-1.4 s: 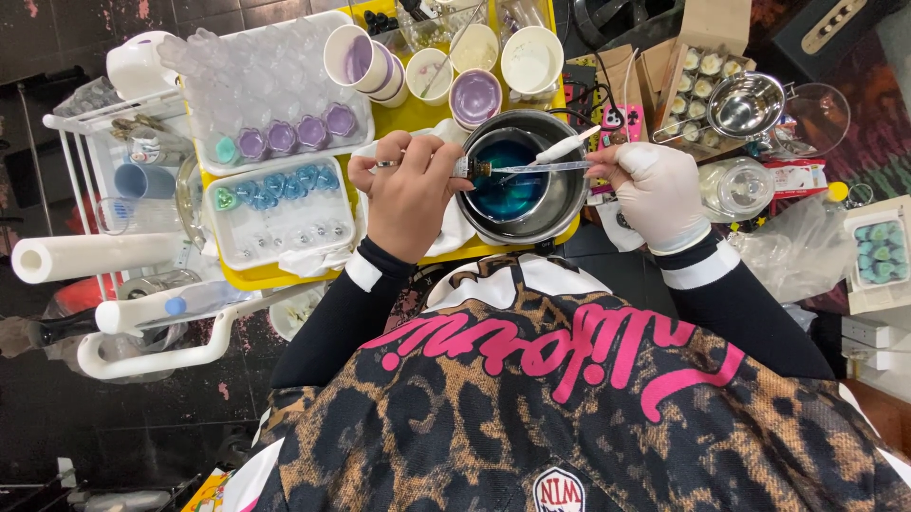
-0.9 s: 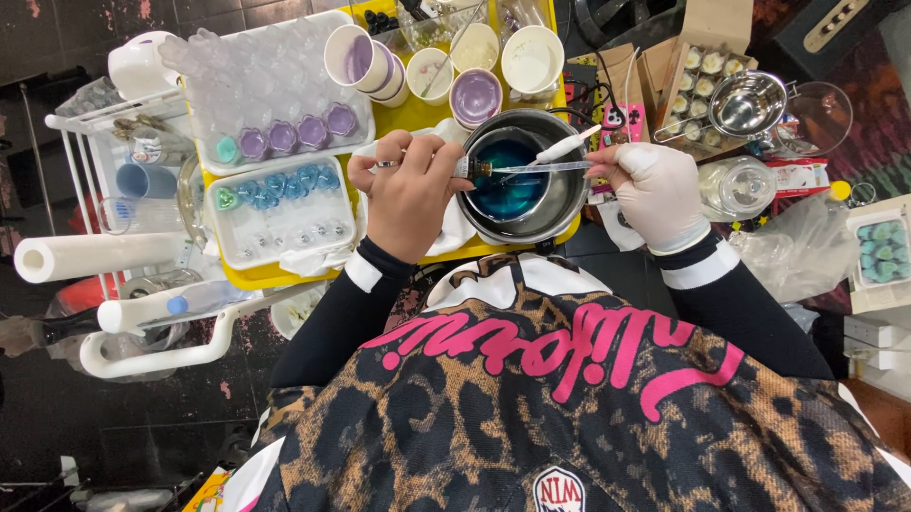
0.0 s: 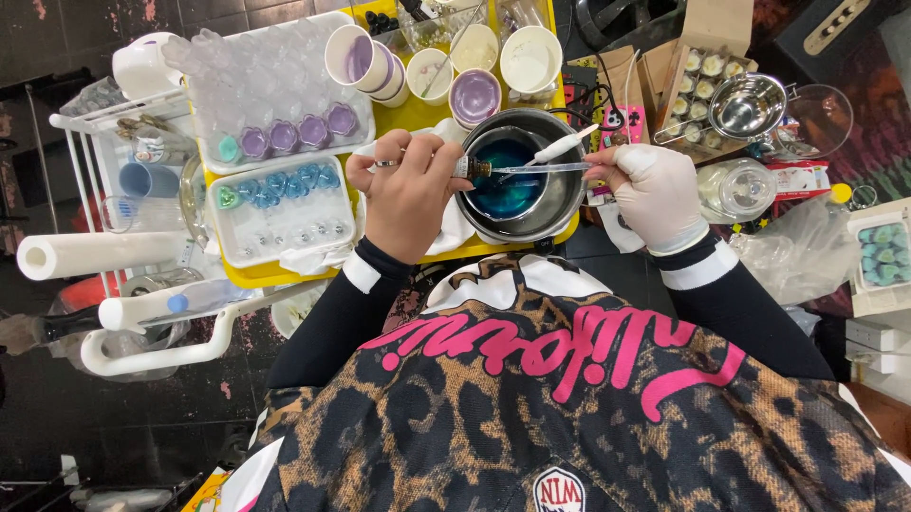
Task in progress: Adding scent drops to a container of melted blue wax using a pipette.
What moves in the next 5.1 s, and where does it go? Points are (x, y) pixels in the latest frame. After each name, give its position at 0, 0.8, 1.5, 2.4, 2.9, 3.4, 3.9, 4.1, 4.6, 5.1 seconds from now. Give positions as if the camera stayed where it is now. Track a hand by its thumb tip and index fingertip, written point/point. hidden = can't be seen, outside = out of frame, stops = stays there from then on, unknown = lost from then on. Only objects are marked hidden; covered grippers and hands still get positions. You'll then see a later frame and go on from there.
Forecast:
small dark scent bottle: (467, 166) (467, 166) (467, 166) (468, 167) (480, 180) (474, 190) (403, 205) (366, 218) (363, 230) (369, 232)
clear plastic pipette: (552, 168) (552, 167) (552, 168) (559, 164) (587, 162) (600, 156) (587, 165) (541, 177) (493, 163) (488, 144)
left hand: (464, 180)/(456, 152) (463, 179)/(454, 152) (462, 178)/(456, 149) (468, 180)/(458, 151) (483, 191)/(471, 166) (484, 202)/(470, 182) (411, 211)/(404, 198) (375, 225)/(368, 212) (365, 240)/(360, 227) (370, 240)/(367, 228)
right hand: (596, 167)/(591, 158) (594, 167)/(590, 159) (592, 170)/(590, 158) (601, 168)/(602, 152) (619, 164)/(627, 148) (653, 139)/(651, 133) (642, 172)/(643, 170) (584, 189)/(589, 188) (523, 168)/(526, 165) (518, 142)/(523, 140)

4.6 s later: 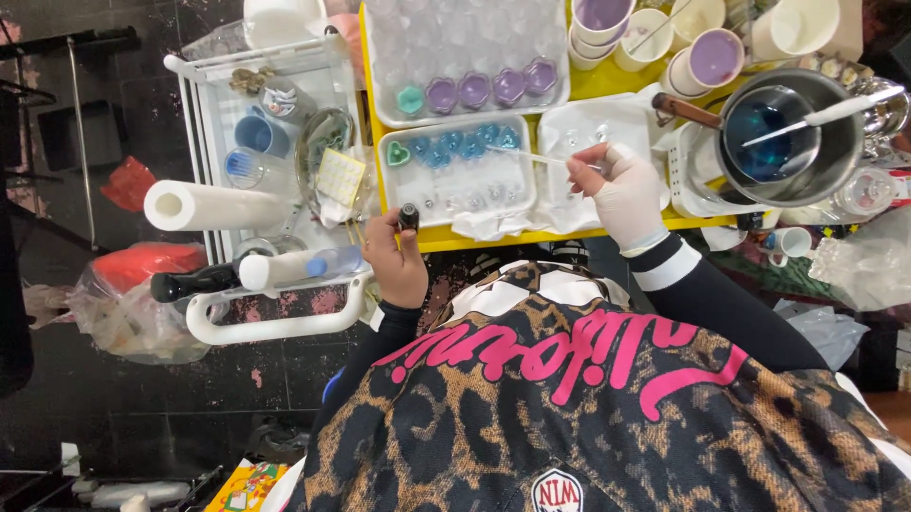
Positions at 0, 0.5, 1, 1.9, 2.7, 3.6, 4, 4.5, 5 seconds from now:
clear plastic pipette: (541, 159) (536, 139) (535, 145) (529, 147) (534, 149) (521, 143) (528, 144) (515, 148) (520, 154)
right hand: (572, 166)/(575, 163) (568, 139)/(573, 138) (560, 142)/(563, 144) (552, 143)/(557, 147) (560, 146)/(563, 148) (544, 138)/(548, 141) (552, 140)/(557, 143) (535, 144)/(538, 145) (537, 152)/(542, 153)

